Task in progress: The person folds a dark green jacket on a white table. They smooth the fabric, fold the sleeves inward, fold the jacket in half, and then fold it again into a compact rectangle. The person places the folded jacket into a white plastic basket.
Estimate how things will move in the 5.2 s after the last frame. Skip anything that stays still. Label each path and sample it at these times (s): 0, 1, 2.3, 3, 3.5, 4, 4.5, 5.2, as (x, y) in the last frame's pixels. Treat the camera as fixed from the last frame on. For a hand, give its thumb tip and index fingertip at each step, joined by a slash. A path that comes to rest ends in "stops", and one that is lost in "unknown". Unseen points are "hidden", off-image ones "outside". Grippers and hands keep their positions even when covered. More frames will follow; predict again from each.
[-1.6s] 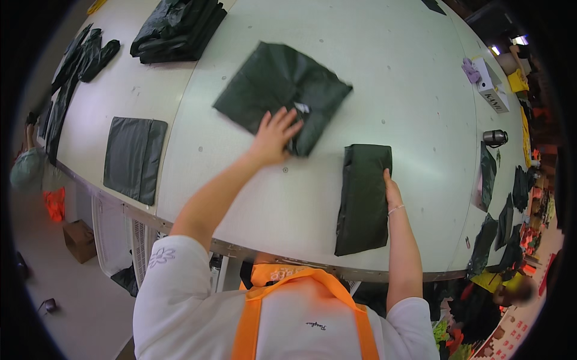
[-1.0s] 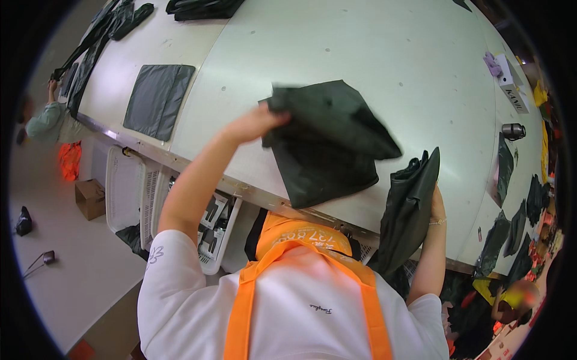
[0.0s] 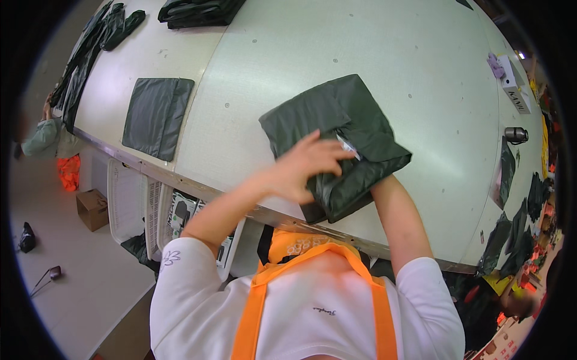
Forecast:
dark green jacket: (334, 139) (336, 190) (270, 104) (276, 102) (412, 226) (400, 227) (324, 223) (347, 191)
dark green pouch with Himalaya label: (158, 117) (158, 117) (158, 117) (185, 113) (302, 151) (303, 152) (315, 155) (325, 131)
left hand: (313, 187)/(334, 171) (318, 227)/(292, 206) (295, 152)/(291, 141) (224, 141)/(208, 124) (322, 183)/(320, 178) (321, 173)/(316, 168) (317, 179)/(314, 180) (283, 179)/(287, 184)
right hand: (335, 116)/(346, 120) (356, 209)/(384, 183) (268, 151)/(279, 109) (294, 141)/(289, 106) (394, 249)/(406, 236) (383, 263)/(399, 245) (351, 256)/(344, 226) (356, 218)/(359, 188)

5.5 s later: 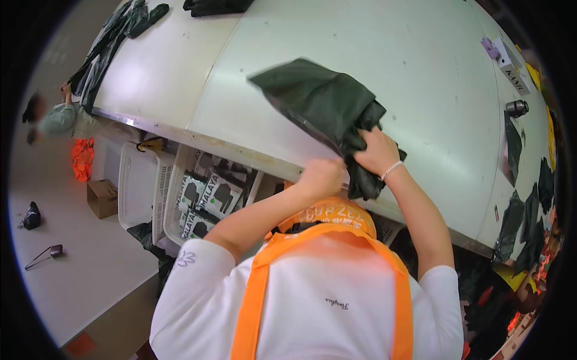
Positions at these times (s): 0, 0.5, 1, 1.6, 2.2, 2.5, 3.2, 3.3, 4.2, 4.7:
dark green jacket: (359, 139) (366, 165) (363, 156) (340, 137) (335, 138) (334, 147) (347, 126) (351, 128) (375, 110) (402, 109)
dark green pouch with Himalaya label: (311, 97) (307, 117) (395, 92) (353, 87) (353, 82) (353, 88) (362, 83) (366, 85) (393, 88) (390, 84)
left hand: (340, 167)/(332, 168) (359, 116)/(352, 114) (325, 144)/(329, 106) (331, 140)/(332, 137) (333, 148)/(337, 141) (331, 147)/(332, 138) (329, 138)/(333, 135) (333, 155)/(334, 152) (362, 128)/(397, 124) (376, 120)/(409, 120)
right hand: (359, 154)/(358, 135) (352, 167)/(351, 151) (376, 125)/(392, 109) (366, 124)/(367, 122) (344, 114)/(352, 120) (332, 111)/(345, 96) (359, 159)/(353, 154) (361, 149)/(355, 145) (377, 141)/(373, 135) (382, 136)/(387, 135)

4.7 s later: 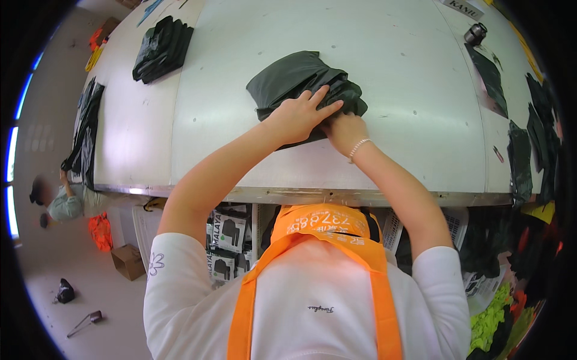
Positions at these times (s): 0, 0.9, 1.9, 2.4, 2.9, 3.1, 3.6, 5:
dark green jacket: (335, 94) (355, 106) (368, 121) hidden hidden hidden hidden hidden
dark green pouch with Himalaya label: (290, 83) (313, 102) (333, 118) (346, 162) (342, 162) (347, 161) (344, 160) (343, 158)
left hand: (309, 118)/(341, 103) (347, 126)/(358, 112) (368, 152)/(375, 128) (377, 149)/(378, 129) (372, 151)/(370, 139) (370, 142)/(373, 125) (364, 132)/(362, 119) (379, 135)/(362, 118)
right hand: (330, 129)/(336, 126) (337, 162)/(335, 163) (374, 167)/(374, 168) (396, 159)/(397, 153) (379, 139)/(379, 140) (386, 140)/(384, 142) (372, 119)/(372, 122) (379, 147)/(382, 146)

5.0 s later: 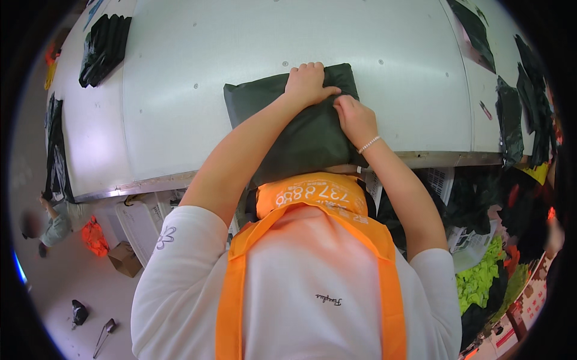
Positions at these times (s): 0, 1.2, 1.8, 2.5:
dark green pouch with Himalaya label: (296, 121) (337, 110) (324, 119) (284, 163)
left hand: (338, 90)/(315, 73) (323, 115)/(312, 82) (219, 137)/(256, 123) (267, 210)/(244, 206)
right hand: (336, 104)/(340, 103) (388, 126)/(383, 127) (385, 124)/(380, 124) (335, 121)/(334, 106)

